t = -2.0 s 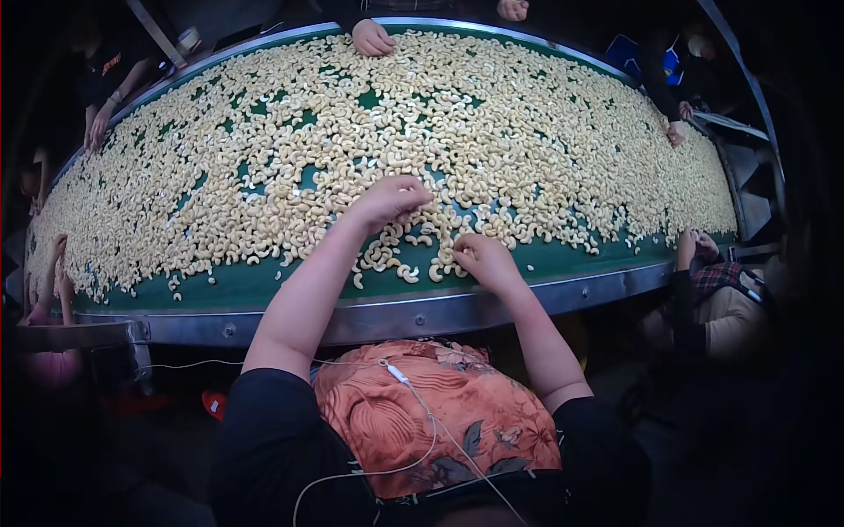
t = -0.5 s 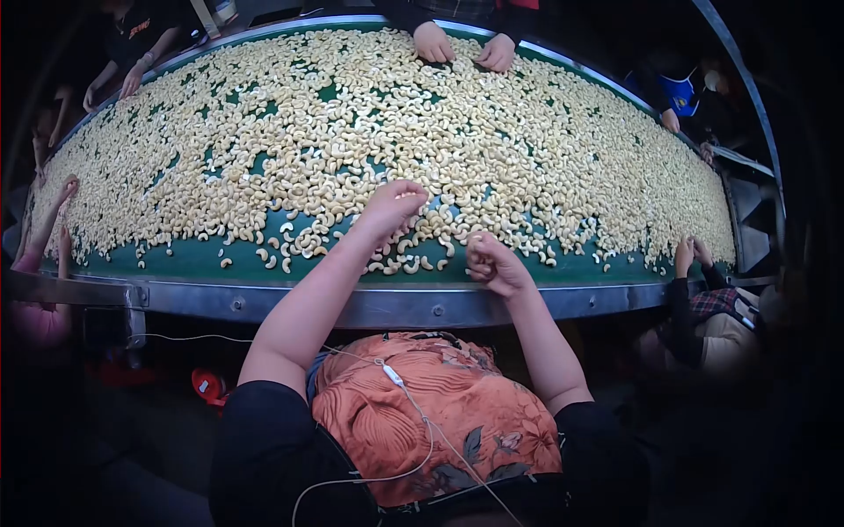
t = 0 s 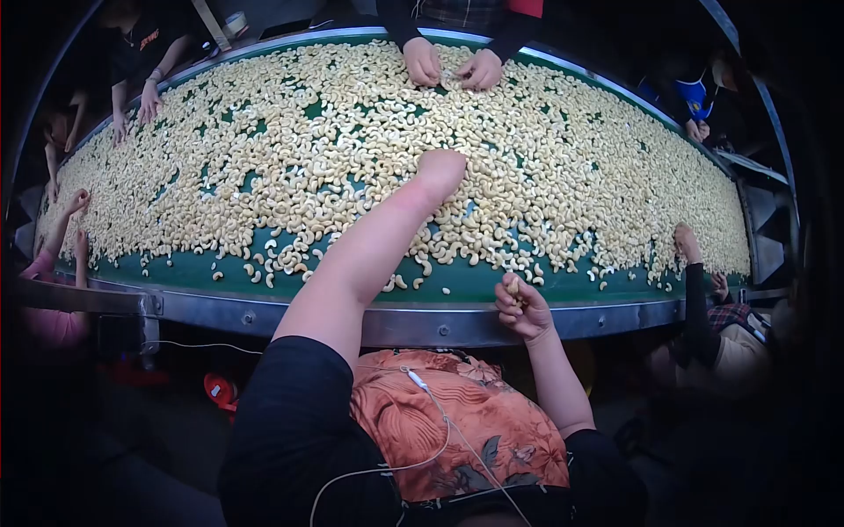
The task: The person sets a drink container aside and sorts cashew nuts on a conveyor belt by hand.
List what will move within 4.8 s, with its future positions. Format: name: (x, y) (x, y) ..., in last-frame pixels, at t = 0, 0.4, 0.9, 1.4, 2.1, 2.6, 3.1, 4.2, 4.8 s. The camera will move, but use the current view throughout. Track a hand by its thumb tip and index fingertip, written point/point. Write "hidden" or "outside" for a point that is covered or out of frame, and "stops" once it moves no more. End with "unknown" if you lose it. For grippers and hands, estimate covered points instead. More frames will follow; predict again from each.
handful of cashew nuts: (514, 295) (542, 292) (557, 286) (572, 268) hidden hidden hidden hidden hidden
left hand: (449, 174)/(450, 172) (385, 143)/(380, 149) (451, 159)/(451, 164) (578, 216)/(570, 216) (539, 140)/(536, 140) (537, 127)/(536, 126) (539, 128)/(533, 128) (619, 165)/(616, 169) (644, 185)/(639, 182)
right hand: (522, 282)/(509, 281) (547, 282)/(535, 282) (563, 265)/(549, 260) (583, 248)/(573, 245) (647, 348)/(647, 345) (672, 307)/(680, 298) (671, 298)/(676, 288) (669, 249)/(674, 232) (657, 261)/(660, 237)

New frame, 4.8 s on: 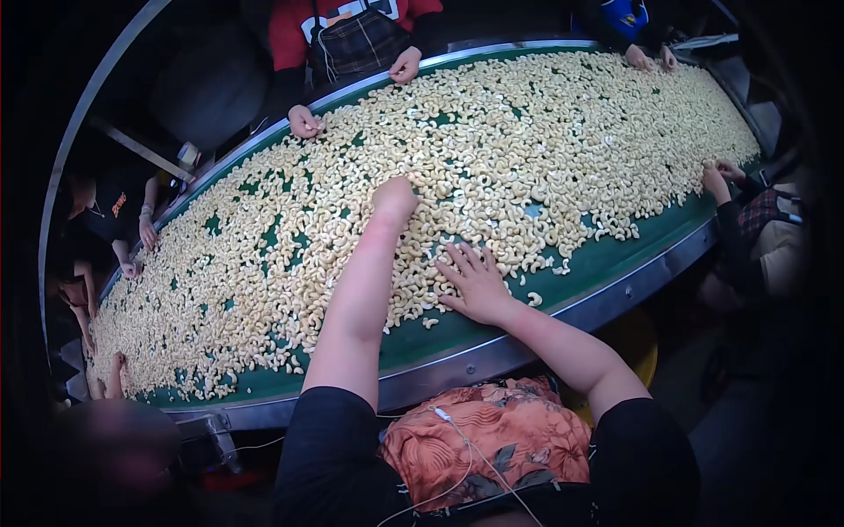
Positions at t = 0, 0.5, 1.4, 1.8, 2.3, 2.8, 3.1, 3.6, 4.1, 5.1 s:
handful of cashew nuts: hidden hidden hidden hidden hidden hidden hidden (641, 163) (665, 182) (682, 177)
handful of cashew nuts: hidden hidden hidden hidden hidden hidden (537, 146) (569, 129) (595, 116) (593, 124)
left hand: (414, 199)/(410, 199) (473, 201)/(476, 196) (527, 216)/(524, 213) (526, 215)/(524, 211) (528, 193)/(524, 191) (536, 148)/(532, 149) (545, 132)/(544, 131) (556, 137)/(550, 135) (598, 103)/(598, 107) (596, 113)/(595, 116)
right hand: (443, 298)/(440, 262) (467, 299)/(458, 268) (568, 210)/(565, 208) (564, 168)/(561, 166) (554, 161)/(554, 161) (566, 127)/(565, 129) (555, 130)/(553, 127) (640, 149)/(635, 148) (658, 168)/(657, 174) (677, 160)/(676, 165)

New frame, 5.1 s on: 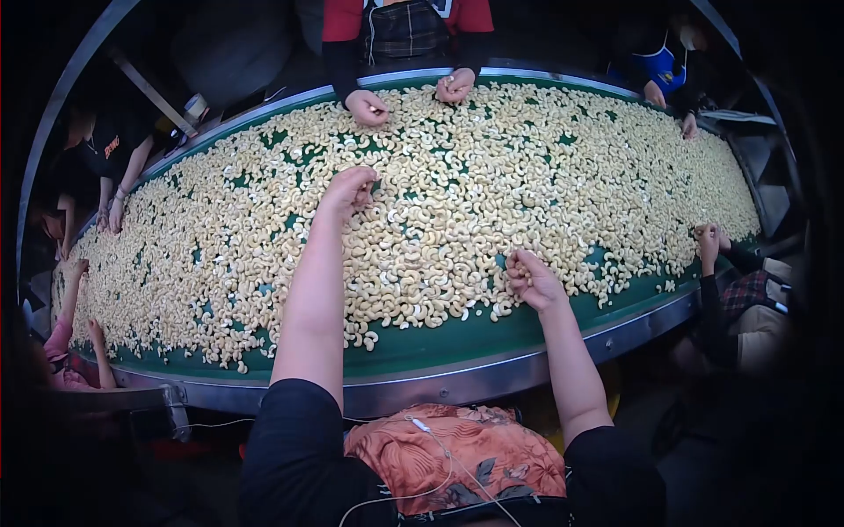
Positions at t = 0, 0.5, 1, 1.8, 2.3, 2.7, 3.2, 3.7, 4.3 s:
handful of cashew nuts: (522, 275) (537, 243) (550, 213) (606, 246) hidden hidden hidden hidden (692, 260)
handful of cashew nuts: (364, 192) (444, 235) (443, 238) (484, 222) (511, 212) (548, 254) (578, 254) hidden hidden
left hand: (374, 177)/(375, 181) (457, 226)/(462, 223) (455, 227)/(458, 222) (512, 181)/(507, 180) (515, 182)/(519, 191) (561, 252)/(558, 252) (589, 251)/(587, 251) (638, 239)/(634, 237) (663, 225)/(660, 221)
right hand: (523, 248)/(517, 255) (534, 198)/(534, 200) (535, 201)/(535, 205) (605, 219)/(602, 230) (536, 177)/(534, 173) (604, 239)/(602, 238) (646, 239)/(642, 235) (665, 248)/(663, 243) (693, 247)/(687, 247)

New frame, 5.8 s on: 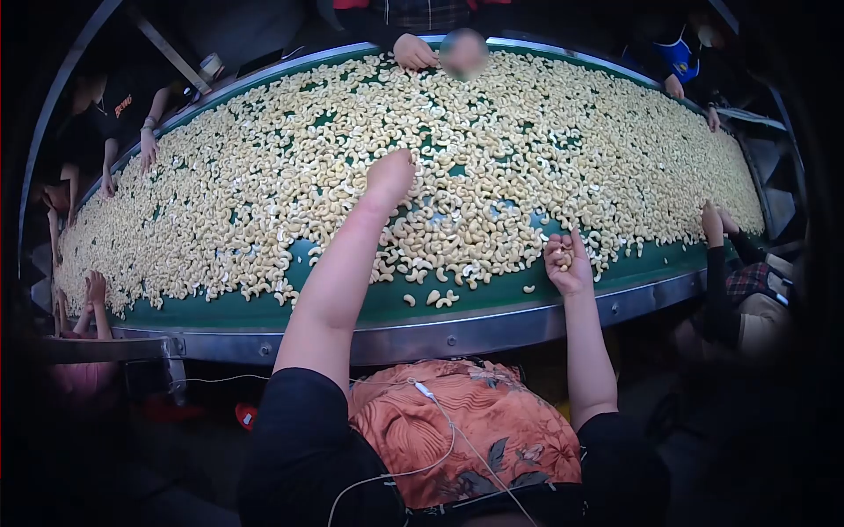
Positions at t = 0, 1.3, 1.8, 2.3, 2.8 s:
handful of cashew nuts: (562, 258) hidden (612, 255) hidden hidden
left hand: (412, 166)/(411, 167) (468, 169)/(479, 185) (566, 200)/(568, 196) (562, 207)/(563, 203) (587, 208)/(584, 204)
right hand: (575, 228)/(569, 239) (508, 239)/(504, 236) (609, 233)/(601, 234) (633, 189)/(629, 189) (635, 210)/(634, 207)

